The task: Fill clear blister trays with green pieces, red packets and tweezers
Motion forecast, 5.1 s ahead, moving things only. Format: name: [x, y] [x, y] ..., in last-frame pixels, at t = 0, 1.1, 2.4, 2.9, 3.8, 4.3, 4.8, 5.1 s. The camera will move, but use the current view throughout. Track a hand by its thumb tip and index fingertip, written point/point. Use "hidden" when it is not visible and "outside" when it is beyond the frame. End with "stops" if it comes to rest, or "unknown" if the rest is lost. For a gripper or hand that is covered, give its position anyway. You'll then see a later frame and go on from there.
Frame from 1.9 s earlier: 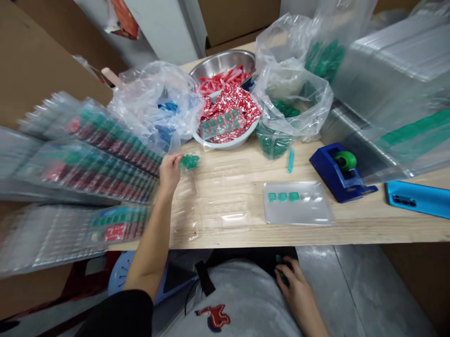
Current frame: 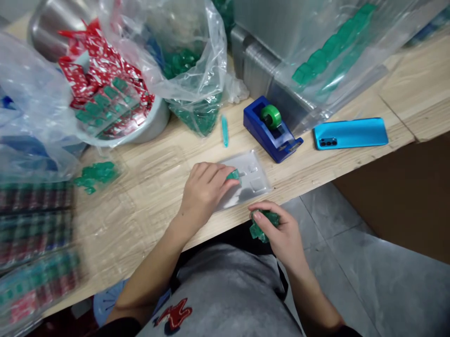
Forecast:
handful of green pieces: [263, 226] [267, 215] [234, 218] [242, 218] [254, 221] [257, 197] [235, 194] [232, 193]
green plastic piece: hidden hidden [227, 208] [244, 170] [248, 163] [241, 167] [219, 174] [218, 176]
left hand: [238, 181]/[236, 173] [250, 187]/[254, 174] [219, 208]/[233, 199] [251, 177]/[248, 170] [255, 166]/[259, 161] [238, 172]/[247, 160] [223, 179]/[219, 173] [219, 180]/[221, 172]
right hand: [252, 211]/[246, 211] [257, 201]/[252, 199] [222, 209]/[220, 205] [230, 208]/[225, 202] [241, 208]/[237, 206] [254, 174]/[249, 172] [221, 181]/[220, 174] [220, 178]/[220, 173]

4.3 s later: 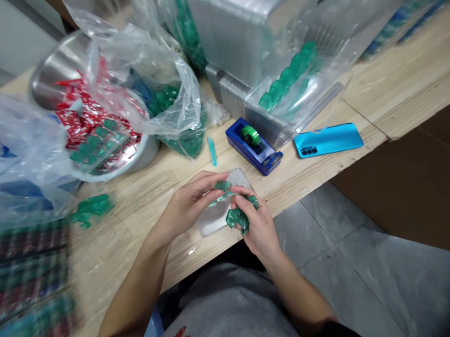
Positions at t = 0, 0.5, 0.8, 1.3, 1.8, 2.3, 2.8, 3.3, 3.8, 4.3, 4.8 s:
handful of green pieces: [240, 215] [219, 216] [217, 214] [221, 215] [233, 237] [231, 235] [231, 235] [255, 238] [266, 237] [260, 244] [256, 247]
clear blister tray: [224, 201] [224, 201] [224, 201] [224, 201] [224, 201] [224, 201] [224, 201] [224, 201] [224, 201] [223, 198] [152, 199]
green plastic piece: [221, 193] [221, 193] [221, 193] [221, 193] [221, 193] [221, 193] [221, 193] [221, 193] [221, 193] [221, 191] [141, 179]
green plastic piece: [224, 187] [203, 198] [203, 199] [207, 205] [234, 186] [240, 185] [240, 184] [239, 183] [239, 183] [238, 182] hidden
left hand: [221, 193]/[229, 180] [206, 202]/[203, 196] [203, 203]/[206, 194] [205, 208]/[211, 203] [234, 188]/[237, 183] [240, 178]/[245, 182] [239, 189]/[249, 187] [218, 203]/[223, 202] [220, 225]/[221, 233] [222, 223]/[222, 225] [129, 225]/[137, 230]
right hand: [234, 194]/[232, 191] [203, 205]/[205, 197] [203, 202]/[205, 196] [201, 212]/[213, 210] [216, 224]/[214, 210] [213, 226]/[209, 215] [214, 228]/[212, 220] [243, 220]/[237, 215] [257, 216]/[255, 212] [244, 222]/[247, 217] [241, 223]/[243, 219]

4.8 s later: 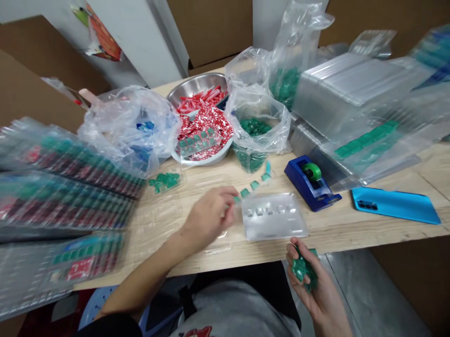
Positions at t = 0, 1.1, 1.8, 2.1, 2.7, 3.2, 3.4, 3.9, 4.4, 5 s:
handful of green pieces: [304, 270] [285, 236] [285, 243] [293, 243] [274, 258] [305, 246] [305, 245] [283, 233] [286, 234] [292, 242]
clear blister tray: [252, 192] [195, 140] stops
green plastic piece: [265, 177] [196, 128] stops
green plastic piece: hidden [274, 232] [262, 226] [251, 219] [249, 227] [250, 211] [251, 211] [255, 210] stops
green plastic piece: hidden hidden hidden hidden hidden hidden hidden hidden [278, 238] [269, 227]
left hand: [225, 203]/[231, 208] [271, 242]/[276, 230] [257, 231]/[264, 225] [243, 222]/[249, 220] [241, 218]/[242, 226] [253, 211]/[254, 212] [253, 217]/[258, 214] [260, 230]/[267, 216] [270, 243]/[278, 236] [265, 231]/[271, 221]
right hand: [296, 241]/[290, 241] [284, 215]/[280, 215] [265, 232]/[266, 229] [281, 226]/[277, 229] [257, 242]/[242, 233] [291, 230]/[285, 228] [289, 230]/[284, 227] [285, 211]/[274, 215] [285, 214]/[277, 217] [268, 234]/[269, 227]

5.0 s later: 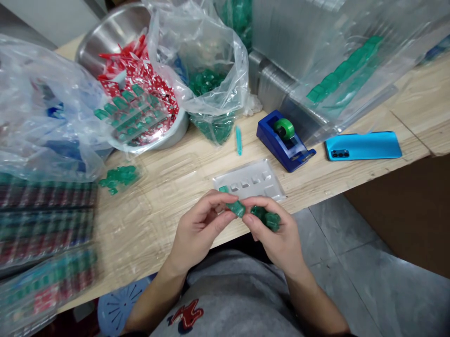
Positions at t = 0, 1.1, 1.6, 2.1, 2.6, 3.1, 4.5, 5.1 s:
handful of green pieces: [266, 218] [265, 212] [267, 217] [278, 211] [278, 207] [263, 203] [254, 202] [251, 208]
green plastic piece: [237, 209] [245, 208] [244, 212] [229, 188] [235, 186] stops
green plastic piece: hidden hidden hidden hidden hidden [254, 197] [228, 190] [233, 194]
left hand: [235, 213]/[239, 201] [240, 215]/[247, 204] [240, 218]/[246, 207] [231, 192]/[230, 185] [237, 189]/[241, 185] [247, 204]/[254, 190] [225, 196]/[234, 180] [225, 198]/[234, 192]
right hand: [238, 215]/[239, 207] [245, 203]/[243, 208] [248, 207]/[243, 212] [259, 197]/[252, 199] [272, 188]/[261, 190] [270, 178]/[253, 182] [235, 191]/[233, 188] [231, 200]/[228, 189]

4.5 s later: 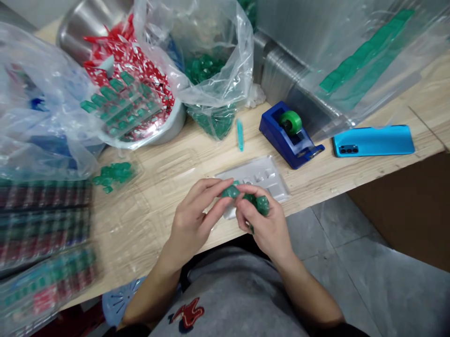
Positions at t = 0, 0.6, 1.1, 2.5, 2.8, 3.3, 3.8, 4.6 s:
handful of green pieces: [259, 205] [256, 212] [271, 207] [273, 208] [264, 210] [259, 206] [268, 216] [284, 208]
green plastic piece: [231, 192] [235, 196] [243, 198] [248, 181] stops
green plastic piece: hidden hidden hidden hidden hidden [249, 202] [244, 195] [262, 197]
left hand: [227, 199]/[237, 181] [227, 200]/[237, 194] [228, 202]/[230, 202] [252, 206]/[264, 198] [255, 206]/[260, 192] [251, 205]/[264, 189] [242, 203]/[247, 185] [269, 201]/[260, 195]
right hand: [239, 194]/[235, 190] [233, 203]/[230, 191] [250, 196]/[248, 195] [282, 182]/[257, 183] [279, 185]/[246, 179] [253, 192]/[237, 181] [265, 187]/[256, 198] [269, 197]/[262, 191]

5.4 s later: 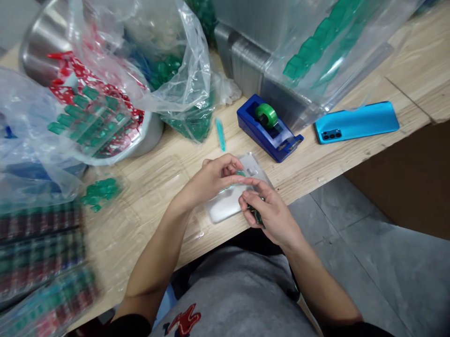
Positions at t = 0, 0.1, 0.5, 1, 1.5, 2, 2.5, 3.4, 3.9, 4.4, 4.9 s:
handful of green pieces: [257, 214] [258, 214] [268, 215] [255, 194] [249, 208] [245, 216] [258, 202] [267, 209] [260, 222] stops
green plastic piece: hidden hidden hidden hidden hidden [243, 190] [236, 202] [224, 206] [223, 210] [217, 204] [228, 209]
left hand: [246, 177]/[242, 171] [247, 177]/[244, 171] [246, 177]/[243, 175] [255, 213]/[259, 200] [250, 201]/[256, 197] [237, 193]/[239, 186] [230, 208]/[236, 202] [216, 210]/[207, 201] [222, 214]/[210, 209] [211, 204]/[207, 196] [228, 215]/[220, 209]
right hand: [241, 189]/[241, 182] [242, 189]/[242, 182] [258, 187]/[253, 182] [274, 169]/[257, 172] [271, 173]/[244, 177] [253, 185]/[241, 184] [239, 201]/[239, 198] [254, 201]/[240, 192] [243, 212]/[222, 210] [264, 199]/[254, 192] [240, 210]/[226, 212]

